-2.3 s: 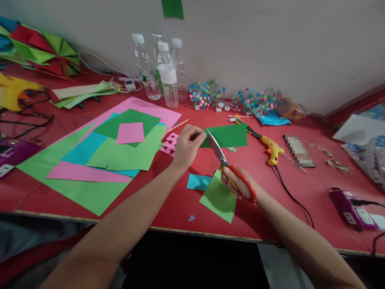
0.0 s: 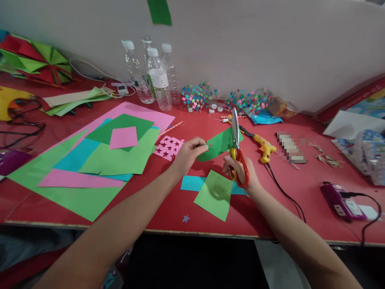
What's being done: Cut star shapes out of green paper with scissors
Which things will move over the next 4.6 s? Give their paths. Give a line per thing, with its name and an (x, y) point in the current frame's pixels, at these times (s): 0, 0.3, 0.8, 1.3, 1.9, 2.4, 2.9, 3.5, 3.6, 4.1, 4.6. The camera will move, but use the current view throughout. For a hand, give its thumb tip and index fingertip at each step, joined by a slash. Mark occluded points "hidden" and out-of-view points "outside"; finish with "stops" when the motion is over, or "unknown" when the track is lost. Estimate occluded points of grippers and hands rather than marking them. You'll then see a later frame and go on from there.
red and yellow handled scissors: (236, 149) (246, 144) (271, 142) (264, 144) (247, 145) (240, 149) (231, 159) (223, 165) (221, 165) stops
dark green paper strip with star cutouts: (218, 144) (225, 146) (247, 139) (241, 142) (225, 148) (211, 140) (195, 124) (189, 124) (190, 125) stops
left hand: (208, 146)/(205, 150) (215, 152)/(211, 155) (215, 144)/(212, 148) unknown
right hand: (224, 156)/(228, 163) (232, 150)/(234, 155) (257, 141)/(258, 150) (252, 142)/(254, 152) (234, 151)/(235, 154) (230, 152)/(236, 161) (219, 165)/(226, 169) (213, 174)/(226, 177) (212, 175)/(225, 179) (213, 172)/(223, 181) (211, 173)/(218, 182)

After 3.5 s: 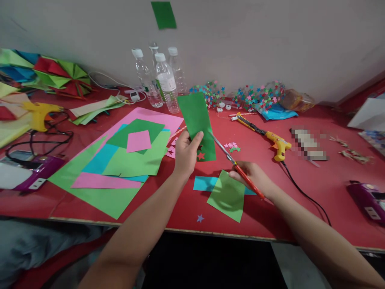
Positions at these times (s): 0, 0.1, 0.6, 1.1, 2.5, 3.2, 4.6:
dark green paper strip with star cutouts: (198, 125) (199, 126) (199, 126) (200, 129) (201, 130) (204, 135) (207, 136)
left hand: (202, 132)/(201, 134) (204, 133)/(203, 135) (204, 134)/(203, 136) (206, 135)/(206, 139) (207, 137)/(207, 138) (207, 136)/(206, 145) (210, 136)/(210, 147)
right hand: (225, 174)/(238, 177) (224, 176)/(237, 179) (225, 173)/(235, 181) (223, 174)/(230, 182) stops

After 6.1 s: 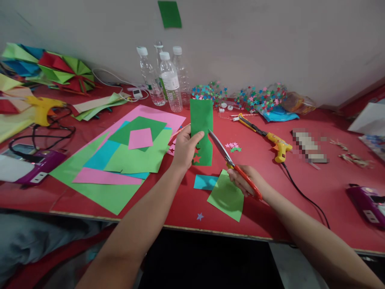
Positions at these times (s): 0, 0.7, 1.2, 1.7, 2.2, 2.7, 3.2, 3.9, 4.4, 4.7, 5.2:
dark green paper strip with star cutouts: (202, 131) (206, 125) (205, 126) (207, 126) stops
left hand: (205, 132)/(203, 132) (207, 132)/(205, 132) (208, 132)/(204, 133) (207, 132)/(206, 135) (208, 132)/(206, 135) (209, 132)/(206, 135) (208, 134)/(204, 135) (208, 136)/(204, 138) (208, 134)/(207, 136) (211, 134)/(209, 138) (212, 135)/(211, 140)
right hand: (222, 171)/(233, 181) (222, 170)/(233, 180) (223, 171)/(232, 181) (223, 172)/(232, 181) (224, 170)/(232, 181) (224, 170)/(234, 181) (227, 169)/(237, 180) (228, 169)/(237, 181) (227, 167)/(236, 179) (230, 165)/(234, 179) (226, 166)/(232, 181)

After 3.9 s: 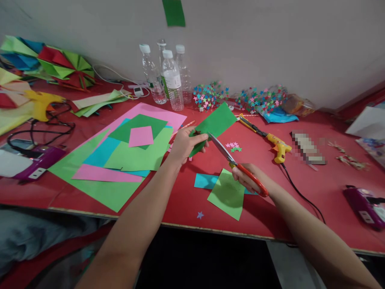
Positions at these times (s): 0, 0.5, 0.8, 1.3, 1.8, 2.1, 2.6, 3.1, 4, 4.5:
left hand: (209, 135)/(206, 137) (210, 134)/(208, 135) (212, 133)/(211, 137) (214, 135)/(213, 139) (215, 135)/(214, 138) (215, 135)/(215, 137) (210, 132)/(208, 135) unknown
right hand: (228, 168)/(237, 180) (228, 166)/(236, 178) (231, 164)/(235, 179) (227, 165)/(233, 180) (228, 165)/(232, 179) (228, 166)/(233, 179) (230, 166)/(236, 178) (230, 165)/(232, 180) (219, 173)/(229, 184) (222, 172)/(230, 182)

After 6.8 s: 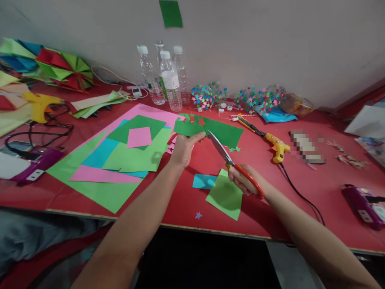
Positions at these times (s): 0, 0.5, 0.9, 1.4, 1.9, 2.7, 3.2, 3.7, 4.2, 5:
left hand: (204, 133)/(203, 138) (206, 133)/(202, 137) (207, 134)/(203, 136) (206, 133)/(203, 138) (205, 135)/(206, 143) (204, 133)/(202, 142) (205, 133)/(206, 142) (206, 135)/(208, 147) (207, 134)/(208, 147) (200, 130)/(201, 138)
right hand: (226, 167)/(233, 181) (226, 169)/(233, 182) (225, 169)/(233, 181) (226, 167)/(230, 181) (224, 167)/(225, 184) (226, 168)/(232, 181) (226, 167)/(228, 182) stops

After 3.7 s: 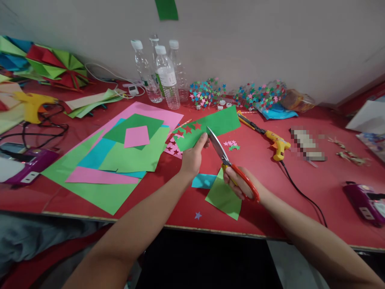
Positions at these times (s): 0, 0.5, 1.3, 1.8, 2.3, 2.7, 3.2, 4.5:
left hand: (204, 133)/(206, 146) (205, 133)/(206, 146) (199, 129)/(199, 137) (201, 129)/(200, 132) (199, 128)/(197, 132) (202, 132)/(200, 135) stops

